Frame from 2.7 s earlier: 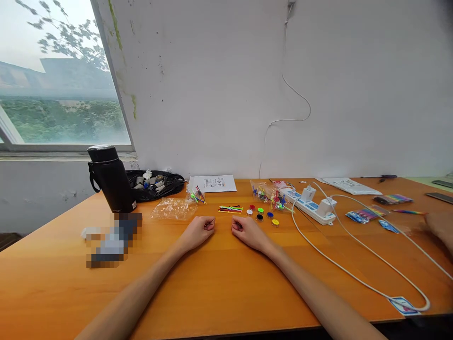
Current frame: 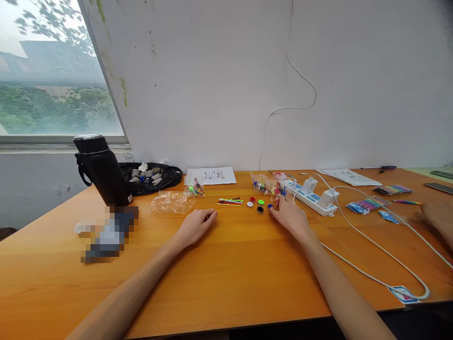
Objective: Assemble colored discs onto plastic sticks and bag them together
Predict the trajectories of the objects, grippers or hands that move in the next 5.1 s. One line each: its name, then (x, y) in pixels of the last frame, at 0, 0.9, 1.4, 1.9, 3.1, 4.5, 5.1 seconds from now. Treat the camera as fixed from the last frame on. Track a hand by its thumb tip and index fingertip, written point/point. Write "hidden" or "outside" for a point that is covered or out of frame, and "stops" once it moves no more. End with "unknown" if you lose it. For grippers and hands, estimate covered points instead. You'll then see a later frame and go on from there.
blue plastic disc: (270, 206) (230, 211) (220, 211) (215, 208) (215, 208) (217, 206) (219, 209)
left hand: (218, 213)/(209, 223) (223, 216)/(226, 205) (222, 212)/(222, 209) (217, 208)/(216, 207) (217, 208)/(217, 208) (217, 207)/(220, 200) (221, 211)/(223, 204)
right hand: (273, 205)/(277, 204) (234, 213)/(232, 209) (232, 208)/(226, 202) (233, 200)/(229, 202) (227, 195)/(225, 195) (225, 206)/(224, 204) (223, 210)/(222, 209)

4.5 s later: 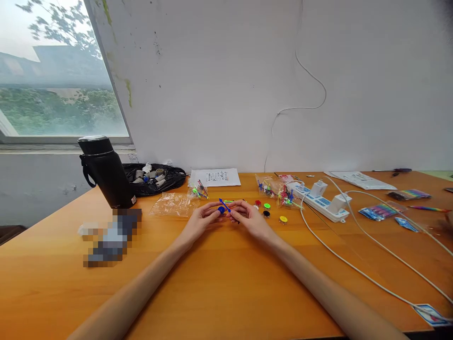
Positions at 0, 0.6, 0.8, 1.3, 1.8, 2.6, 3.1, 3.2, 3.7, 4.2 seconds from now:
blue plastic disc: (222, 210) (223, 213) (223, 214) (224, 212) (225, 213) (224, 213) (219, 206) (216, 207) (166, 225) (162, 225)
blue plastic stick: (225, 206) (219, 210) (220, 211) (221, 210) (222, 210) (222, 211) (218, 207) (216, 208) (166, 227) (161, 225)
left hand: (222, 211)/(224, 204) (225, 215)/(227, 207) (225, 215)/(228, 207) (226, 215)/(229, 206) (227, 216)/(231, 209) (225, 214)/(227, 206) (219, 206)/(220, 202) (217, 207)/(220, 204) (170, 224)/(169, 221) (163, 223)/(161, 222)
right hand: (230, 211)/(229, 208) (228, 215)/(226, 213) (229, 215)/(227, 213) (228, 215)/(229, 209) (227, 216)/(222, 206) (228, 214)/(224, 205) (224, 224)/(223, 232) stops

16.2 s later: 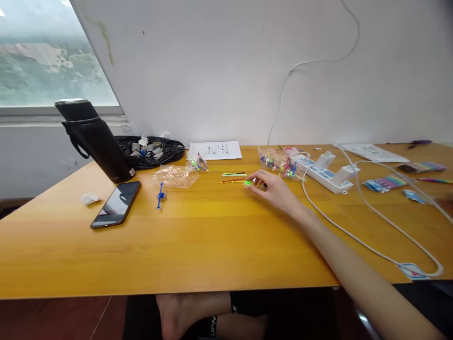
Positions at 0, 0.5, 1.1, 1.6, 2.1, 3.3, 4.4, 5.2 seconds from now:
green plastic disc: (248, 183) (242, 175) (226, 178) (233, 182) (232, 182) (230, 183) (227, 179) (228, 179)
right hand: (249, 186)/(247, 183) (245, 177)/(243, 174) (230, 182)/(227, 176) (235, 171)/(236, 173) (234, 174)/(236, 176) (236, 184)/(235, 183) (233, 188)/(231, 194) (232, 191)/(231, 199)

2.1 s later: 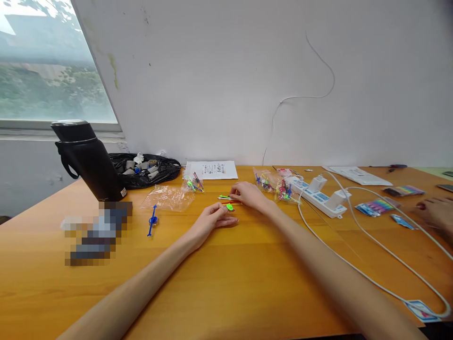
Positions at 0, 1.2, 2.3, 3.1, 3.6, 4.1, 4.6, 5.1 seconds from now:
green plastic disc: (230, 207) (228, 208) (225, 203) (226, 203) (212, 198) (189, 213) (165, 227) hidden
green plastic stick: (228, 197) (227, 202) (225, 203) (227, 203) (215, 200) (190, 217) (167, 233) hidden
left hand: (229, 206)/(224, 214) (231, 209)/(231, 203) (228, 205)/(228, 198) (228, 204)/(225, 200) (214, 198)/(210, 196) unknown
right hand: (231, 196)/(233, 197) (234, 209)/(233, 207) (231, 213)/(229, 219) (230, 216)/(229, 225) (228, 221)/(225, 228) (227, 226)/(225, 231) (229, 223)/(227, 228) (260, 199)/(253, 198)

